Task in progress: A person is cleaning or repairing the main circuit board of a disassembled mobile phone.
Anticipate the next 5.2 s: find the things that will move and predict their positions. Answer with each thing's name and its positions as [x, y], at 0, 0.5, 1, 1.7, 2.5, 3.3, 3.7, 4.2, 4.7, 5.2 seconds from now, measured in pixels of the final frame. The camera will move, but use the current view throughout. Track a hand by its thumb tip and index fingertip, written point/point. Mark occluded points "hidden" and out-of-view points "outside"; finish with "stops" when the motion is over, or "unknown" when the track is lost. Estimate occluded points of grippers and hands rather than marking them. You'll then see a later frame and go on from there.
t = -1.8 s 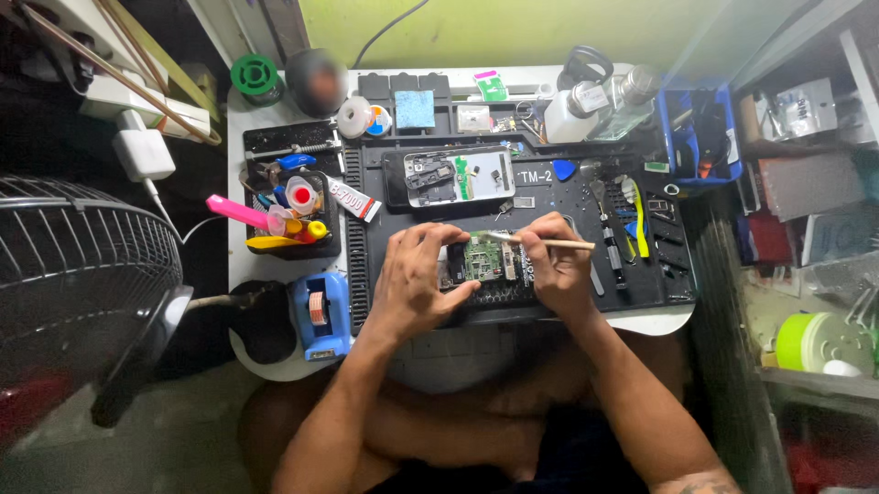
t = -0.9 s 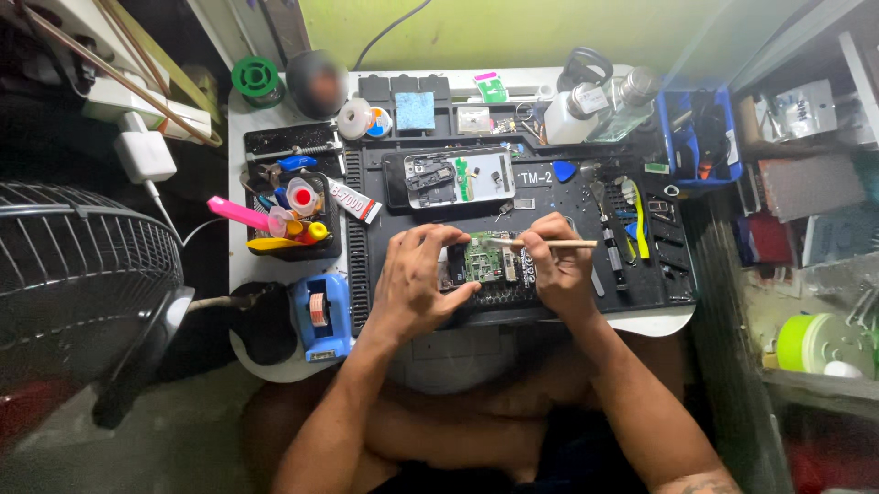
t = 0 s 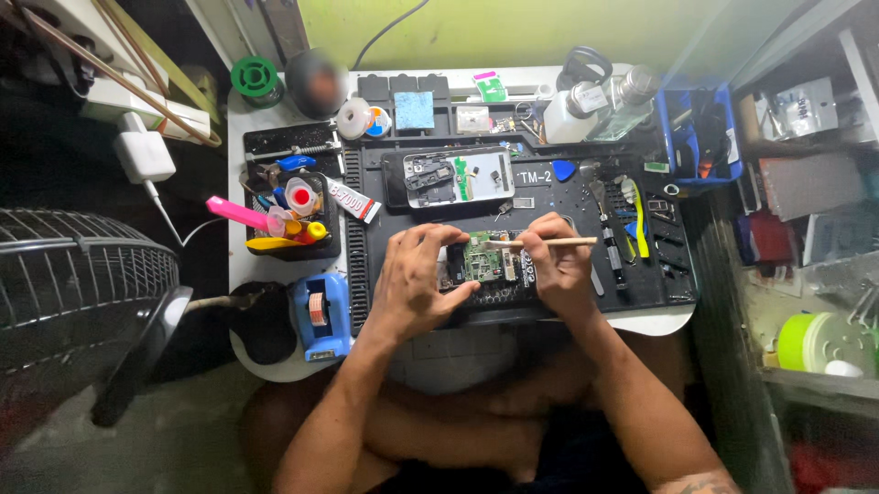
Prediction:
right hand: [525, 233]/[519, 244] [517, 239]/[514, 246] [517, 240]/[515, 251] [521, 237]/[516, 247] [515, 244]/[528, 240] [513, 242]/[533, 241] [527, 237]/[549, 240] stops

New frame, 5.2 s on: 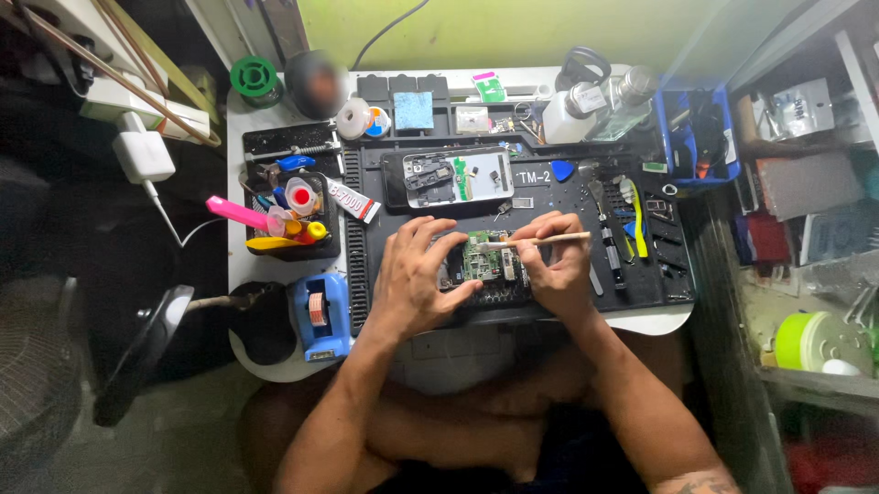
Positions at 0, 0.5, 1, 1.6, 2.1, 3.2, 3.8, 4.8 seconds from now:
right hand: [521, 239]/[542, 240] [524, 236]/[545, 238] [526, 236]/[547, 238] [509, 246]/[533, 248] [513, 243]/[534, 245] [509, 254]/[532, 252] [510, 253]/[529, 250] [518, 244]/[536, 245]

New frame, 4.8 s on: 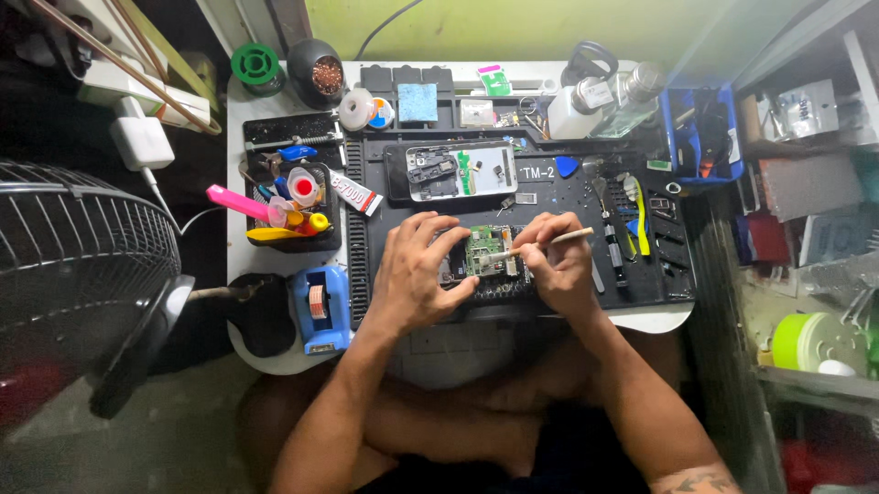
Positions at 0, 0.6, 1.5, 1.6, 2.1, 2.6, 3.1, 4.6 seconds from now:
right hand: [523, 242]/[540, 244] [522, 242]/[540, 244] [515, 248]/[532, 248] [517, 243]/[534, 243] [514, 250]/[534, 249] [504, 253]/[519, 231] [510, 250]/[511, 253] [511, 252]/[515, 254]

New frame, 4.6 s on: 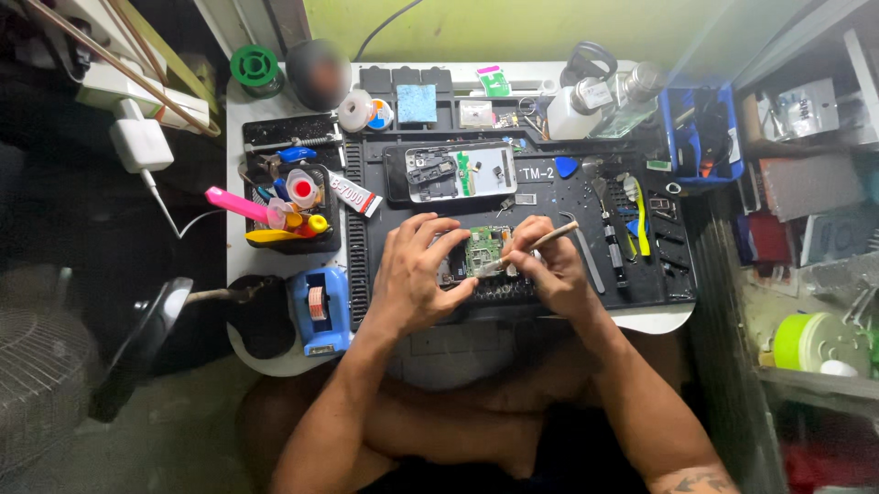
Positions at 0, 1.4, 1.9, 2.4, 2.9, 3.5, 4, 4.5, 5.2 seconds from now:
small wooden-handled brush: [530, 248] [534, 250] [542, 239] [541, 244] [540, 246] [537, 246] [542, 240] [549, 240] [544, 246]
right hand: [510, 253]/[514, 255] [513, 251]/[525, 254] [528, 238]/[536, 241] [523, 244]/[533, 246] [520, 246]/[533, 251] [516, 246]/[530, 250] [523, 237]/[536, 241] [528, 238]/[539, 245] [523, 244]/[534, 251]

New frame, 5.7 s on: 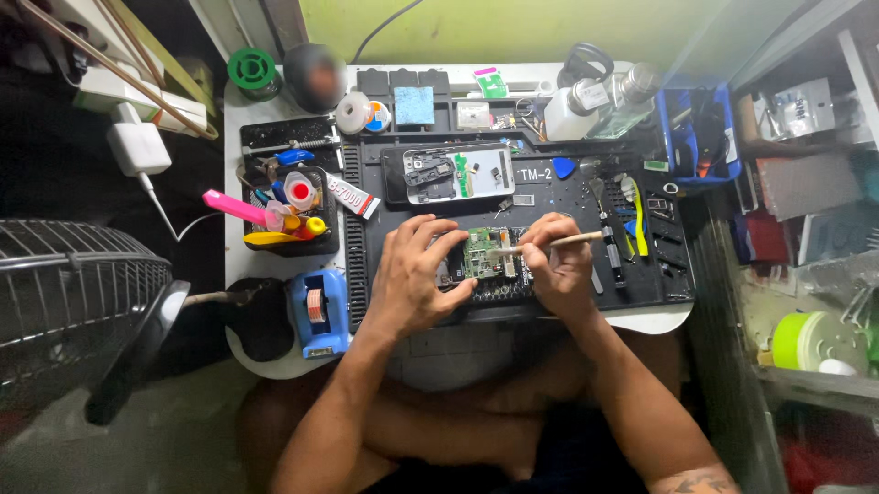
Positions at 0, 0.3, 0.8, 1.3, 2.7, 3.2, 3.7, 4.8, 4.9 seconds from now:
small wooden-handled brush: [547, 244] [539, 240] [550, 234] [544, 239] [554, 235] [559, 230] [544, 235] stops
right hand: [525, 243]/[535, 250] [516, 240]/[527, 245] [533, 231]/[542, 235] [523, 238]/[535, 242] [536, 230]/[546, 235] [540, 227]/[551, 232] [522, 234]/[534, 236] [522, 229]/[531, 230] [524, 227]/[534, 228]

